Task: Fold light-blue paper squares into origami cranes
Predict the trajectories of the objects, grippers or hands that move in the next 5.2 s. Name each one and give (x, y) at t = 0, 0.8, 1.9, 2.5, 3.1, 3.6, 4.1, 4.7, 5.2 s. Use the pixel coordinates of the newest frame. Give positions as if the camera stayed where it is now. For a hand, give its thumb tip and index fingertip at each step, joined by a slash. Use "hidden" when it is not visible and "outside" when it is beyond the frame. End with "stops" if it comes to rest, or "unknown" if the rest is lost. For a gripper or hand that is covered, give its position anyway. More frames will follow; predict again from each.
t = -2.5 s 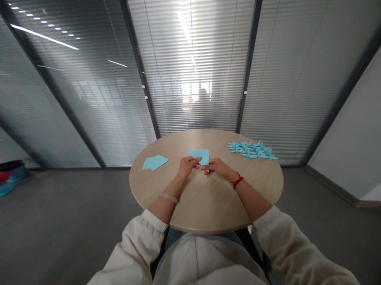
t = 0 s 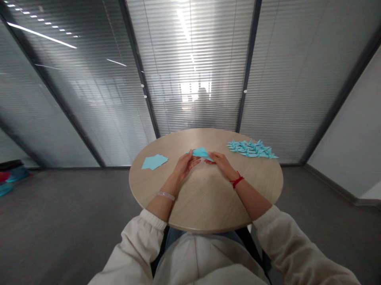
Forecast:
light-blue origami paper: (201, 154) (201, 160) (207, 159) (206, 162) (207, 166) (212, 160) (213, 159) (208, 159) (201, 157)
left hand: (193, 151)/(197, 153) (201, 159)/(198, 163) (199, 156)/(208, 154) (204, 160)/(204, 159) (205, 162)/(205, 163) (203, 161)/(203, 164) (207, 164)/(203, 152) (207, 166)/(207, 155) (200, 157)/(201, 161)
right hand: (209, 153)/(205, 157) (204, 161)/(205, 160) unknown

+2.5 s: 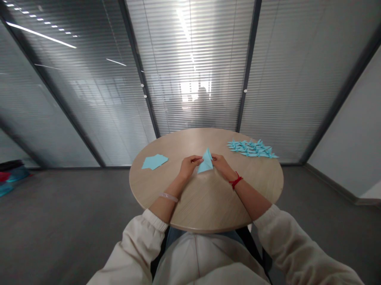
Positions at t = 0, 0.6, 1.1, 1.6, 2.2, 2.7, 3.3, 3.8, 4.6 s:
light-blue origami paper: (206, 162) (207, 166) (212, 160) (214, 159) (209, 159) (201, 157) (203, 155) (204, 154) (202, 152)
left hand: (204, 160)/(204, 159) (206, 162)/(205, 163) (203, 161)/(203, 164) (207, 164)/(204, 152) (207, 166)/(208, 155) (201, 157)/(201, 161) (198, 155)/(194, 162) (199, 155)/(199, 156) (198, 155)/(198, 157)
right hand: (206, 160)/(204, 161) (206, 159)/(207, 158) (215, 150)/(213, 153) (223, 147)/(216, 150) (216, 150)/(211, 154) (208, 154)/(207, 156) (209, 155)/(211, 160) (210, 155)/(209, 156) (209, 155)/(210, 155)

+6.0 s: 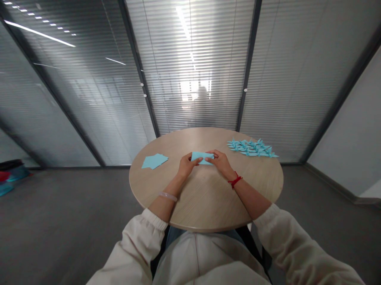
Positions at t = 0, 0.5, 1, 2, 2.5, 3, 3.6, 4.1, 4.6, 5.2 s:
light-blue origami paper: (203, 158) (204, 159) (204, 159) (204, 161) (201, 160) (198, 164) (198, 164) (200, 161) (201, 159) (202, 157)
left hand: (203, 159)/(199, 160) (203, 158)/(201, 161) (204, 158)/(202, 160) (206, 165)/(202, 163) (199, 155)/(197, 159) (193, 152)/(193, 160) (193, 153)/(195, 157) (197, 154)/(196, 160) (197, 154)/(196, 161) (200, 156)/(199, 162)
right hand: (205, 159)/(206, 154) (206, 158)/(207, 156) (207, 157)/(207, 157) (206, 157)/(206, 158) (205, 160)/(205, 160) (201, 165)/(201, 166) (201, 165)/(202, 166) (204, 161)/(205, 161) (204, 160)/(205, 160) (206, 158)/(206, 158)

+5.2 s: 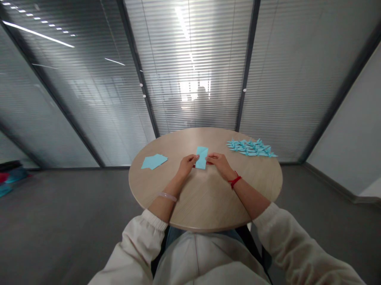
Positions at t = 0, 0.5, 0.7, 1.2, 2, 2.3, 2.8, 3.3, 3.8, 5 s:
left hand: (200, 156)/(199, 162) (200, 156)/(196, 164) (200, 156)/(198, 164) (200, 157)/(197, 165) (205, 161)/(202, 168) (201, 158)/(199, 162) (203, 160)/(202, 164) (194, 155)/(193, 159) (188, 149)/(197, 153) (198, 158)/(198, 158)
right hand: (206, 159)/(206, 159) (206, 158)/(206, 158) (206, 158)/(206, 157) (207, 157)/(207, 156) (209, 154)/(210, 155) (204, 159)/(204, 154) (201, 163)/(201, 166) (199, 168)/(200, 170) (200, 164)/(200, 166) (202, 164)/(199, 162)

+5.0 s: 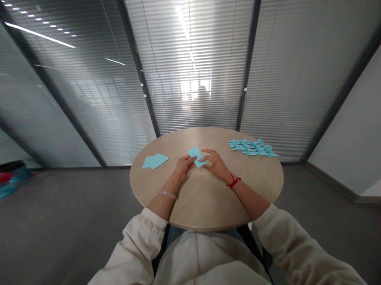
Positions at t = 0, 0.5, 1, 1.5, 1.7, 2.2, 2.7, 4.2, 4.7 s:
light-blue origami paper: (197, 157) (203, 159) (204, 160) (204, 161) (205, 162) (206, 166) (206, 167) (203, 161) (204, 159)
left hand: (199, 157)/(199, 157) (201, 156)/(206, 160) (207, 164)/(208, 164) (207, 163)/(208, 164) (207, 163)/(207, 166) (209, 165)/(206, 170) (208, 165)/(206, 170) (204, 159)/(202, 161) (203, 158)/(203, 160)
right hand: (203, 164)/(199, 162) (205, 158)/(205, 157) (206, 159)/(208, 158) (205, 158)/(205, 159) (205, 159)/(204, 159) (204, 161)/(204, 162) (204, 160)/(204, 162) (207, 155)/(206, 158) (208, 153)/(207, 155)

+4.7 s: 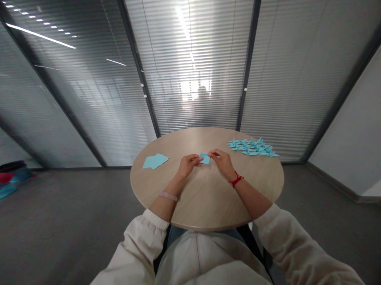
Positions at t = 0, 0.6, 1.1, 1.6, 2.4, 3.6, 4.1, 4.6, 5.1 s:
light-blue origami paper: (205, 159) (205, 165) (206, 168) (204, 168) (206, 169) (207, 167) (204, 166) (201, 166) (198, 165)
left hand: (204, 159)/(203, 160) (205, 163)/(204, 166) (206, 165)/(204, 170) (206, 164)/(203, 170) (206, 166)/(204, 171) (206, 163)/(205, 166) (205, 162)/(203, 166) (203, 160)/(200, 165) (198, 156)/(196, 164)
right hand: (209, 154)/(207, 156) (205, 157)/(204, 160) (206, 160)/(204, 163) (204, 163)/(204, 164) (204, 162)/(205, 164) (206, 159)/(205, 163) (205, 160)/(206, 165) (205, 162)/(207, 168) (204, 163)/(205, 169)

